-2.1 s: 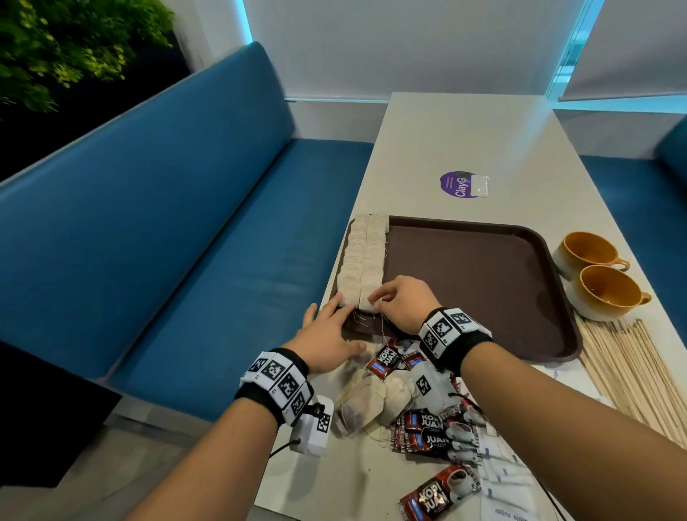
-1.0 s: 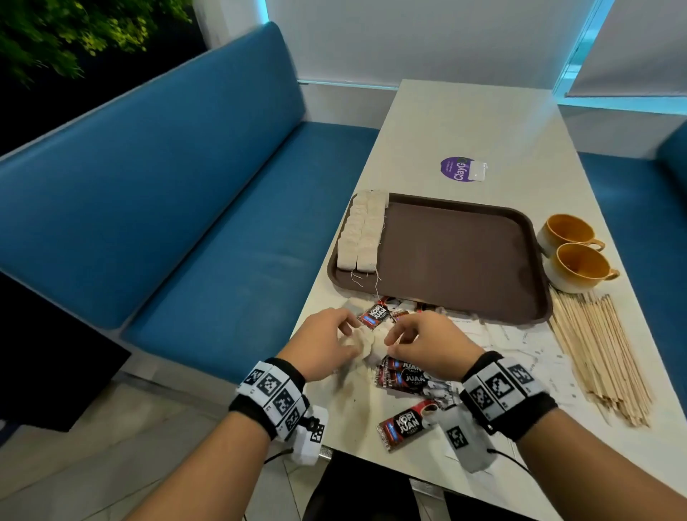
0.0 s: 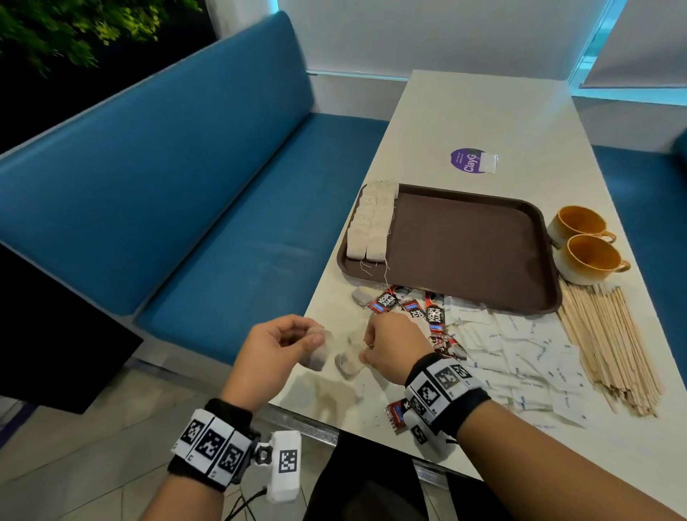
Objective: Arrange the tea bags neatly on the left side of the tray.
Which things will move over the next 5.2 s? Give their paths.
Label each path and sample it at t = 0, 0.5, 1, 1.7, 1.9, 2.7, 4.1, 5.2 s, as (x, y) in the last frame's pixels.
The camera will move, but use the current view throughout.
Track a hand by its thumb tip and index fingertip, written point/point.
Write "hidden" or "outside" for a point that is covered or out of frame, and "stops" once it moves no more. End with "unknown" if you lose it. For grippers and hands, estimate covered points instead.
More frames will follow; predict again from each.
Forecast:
bunch of white tea bags: (316, 351) (351, 356) (333, 359) (357, 349) (355, 353) (344, 355) (354, 336) (368, 345)
white tea bag: (350, 362) (356, 347) hidden hidden hidden hidden hidden hidden
white tea bag: hidden hidden hidden hidden hidden (389, 332) (404, 306) (377, 342)
left hand: (319, 338)/(320, 334) (352, 355)/(352, 350) (333, 352)/(330, 342) (355, 347)/(360, 342) (354, 344)/(358, 336) (345, 348)/(345, 333) (359, 336)/(357, 332) (362, 308)/(373, 312)
right hand: (362, 353)/(370, 345) (355, 338)/(360, 336) (369, 330)/(379, 320) (358, 328)/(361, 334) (369, 330)/(367, 334) (400, 319)/(400, 318) (409, 299)/(411, 305) (372, 332)/(367, 315)

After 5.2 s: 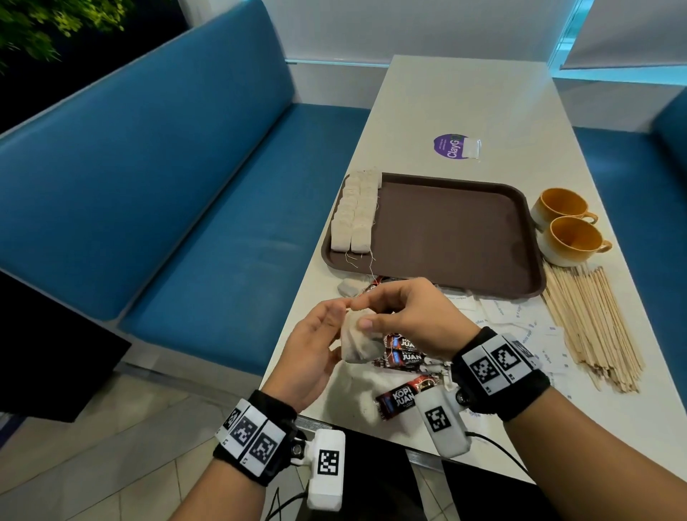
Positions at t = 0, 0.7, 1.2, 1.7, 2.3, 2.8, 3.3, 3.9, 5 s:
bunch of white tea bags: (354, 338) (315, 323) (315, 324) (327, 327) (355, 354) (342, 336) (331, 335) (339, 340) (305, 333)
white tea bag: (384, 317) (384, 317) (378, 318) (375, 304) (363, 347) hidden hidden hidden hidden
white tea bag: hidden (404, 321) (404, 321) (404, 321) (400, 322) (397, 323) (394, 319) (354, 345) hidden
white tea bag: (349, 288) (349, 288) (349, 288) (349, 288) (349, 288) (349, 288) (349, 288) (349, 288) (352, 313)
left hand: (345, 302)/(357, 305) (329, 323)/(336, 312) (331, 326)/(337, 322) (335, 316)/(346, 318) (353, 308)/(386, 329) (352, 342)/(362, 331) (343, 331)/(351, 332) (330, 299)/(362, 316) (329, 334)/(328, 324)
right hand: (356, 325)/(351, 308) (435, 286)/(435, 287) (389, 315)/(397, 311) (389, 297)/(394, 296) (355, 330)/(357, 327) (409, 313)/(415, 307) (403, 309)/(406, 308) (352, 331)/(346, 323) (347, 333)/(337, 304)

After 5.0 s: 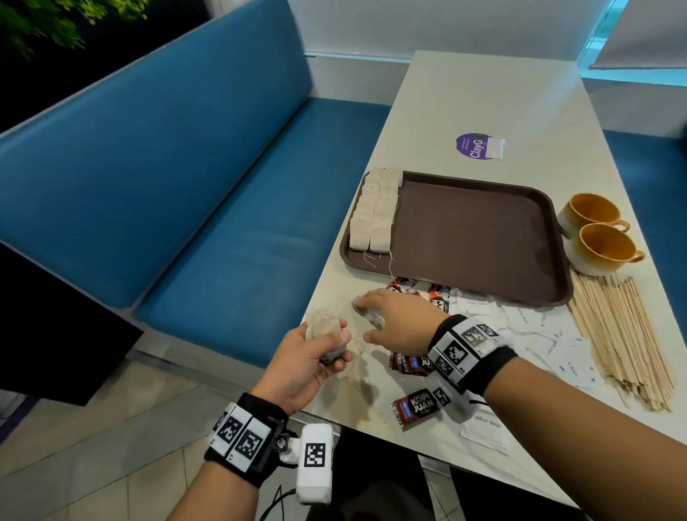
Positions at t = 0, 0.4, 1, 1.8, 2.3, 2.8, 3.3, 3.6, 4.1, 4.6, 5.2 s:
bunch of white tea bags: (324, 333) (327, 335) (319, 334) (315, 335) (319, 339) (335, 331) (431, 359) (398, 333) (343, 323) (357, 317) (332, 285)
white tea bag: (370, 314) (370, 334) (364, 363) (369, 366) (367, 372) (424, 308) (464, 374) hidden hidden hidden hidden
white tea bag: hidden hidden hidden hidden hidden hidden hidden hidden hidden (388, 307) (381, 249)
red and black coffee sachet: hidden hidden hidden (354, 311) (366, 319) stops
left hand: (349, 335)/(347, 325) (351, 335)/(349, 327) (342, 336)/(342, 328) (338, 337)/(338, 330) (342, 342)/(339, 334) (356, 312)/(360, 321) (464, 395)/(454, 371) (425, 354)/(415, 344) (362, 332)/(361, 327) (384, 321)/(383, 318) (353, 277)/(351, 284)
right hand: (365, 334)/(355, 304) (379, 318)/(372, 303) (365, 355)/(359, 327) (376, 363)/(360, 329) (387, 355)/(381, 356) (439, 302)/(432, 292) (474, 366)/(478, 349) (469, 343)/(466, 328) (420, 377)/(411, 340) (396, 294)/(397, 289) (386, 249)/(389, 248)

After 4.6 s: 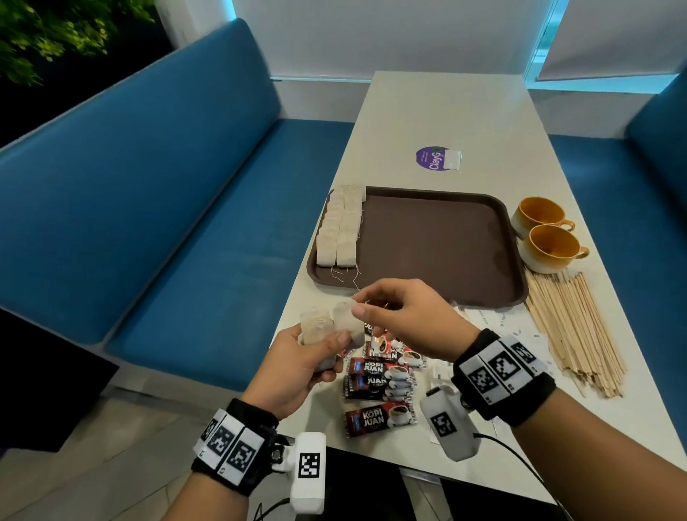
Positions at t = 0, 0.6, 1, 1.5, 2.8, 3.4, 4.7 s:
bunch of white tea bags: (320, 333) (297, 304) (294, 315) (298, 318) (282, 313) (283, 318) (299, 309)
white tea bag: (348, 321) (343, 264) stops
left hand: (345, 335)/(347, 332) (316, 294)/(316, 301) (307, 322)/(311, 312) (310, 324)/(314, 314) (298, 310)/(304, 310) (296, 316)/(303, 314) (316, 319)/(325, 307)
right hand: (353, 308)/(356, 302) (348, 264)/(351, 263) (347, 259)/(350, 260) (349, 257)/(358, 246) (334, 243)/(338, 246) (326, 246)/(330, 242) (317, 295)/(321, 295)

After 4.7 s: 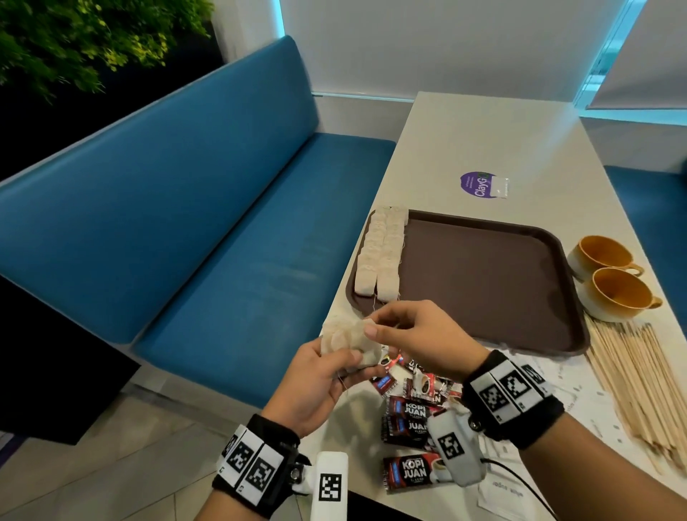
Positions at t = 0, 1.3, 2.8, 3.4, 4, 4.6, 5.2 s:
bunch of white tea bags: (343, 342) (327, 350) (350, 350) (332, 356) (332, 356) (326, 357) (337, 351)
white tea bag: (366, 339) (366, 286) stops
white tea bag: hidden hidden (381, 348) (388, 293) stops
left hand: (362, 355)/(371, 341) (339, 346)/(351, 352) (371, 348)/(381, 346) (349, 354)/(357, 354) (349, 352)/(356, 354) (345, 354)/(352, 356) (348, 381)/(365, 347)
right hand: (364, 329)/(367, 328) (370, 288)/(368, 281) (386, 332)/(389, 337) (390, 280)/(393, 285) (380, 303)/(385, 294) (377, 300)/(394, 284) (368, 324)/(373, 315)

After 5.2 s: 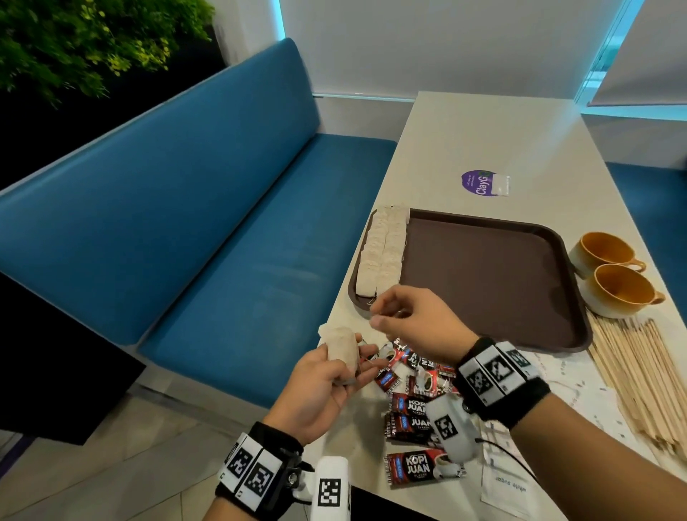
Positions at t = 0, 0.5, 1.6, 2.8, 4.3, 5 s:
bunch of white tea bags: (340, 348) (368, 354) (352, 340) (324, 346) (354, 338) (342, 330)
white tea bag: hidden hidden (384, 332) (364, 285) (368, 290) (368, 290)
white tea bag: hidden hidden hidden hidden (395, 335) (385, 324)
left hand: (351, 378)/(367, 344) (389, 371)/(398, 354) (379, 349)/(381, 340) (342, 351)/(350, 351) (373, 342)/(385, 342) (383, 341)/(382, 340)
right hand: (370, 321)/(375, 313) (375, 362)/(381, 341) (396, 332)/(401, 319) (371, 295)/(365, 292) (405, 325)/(409, 328) (388, 346)/(395, 335)

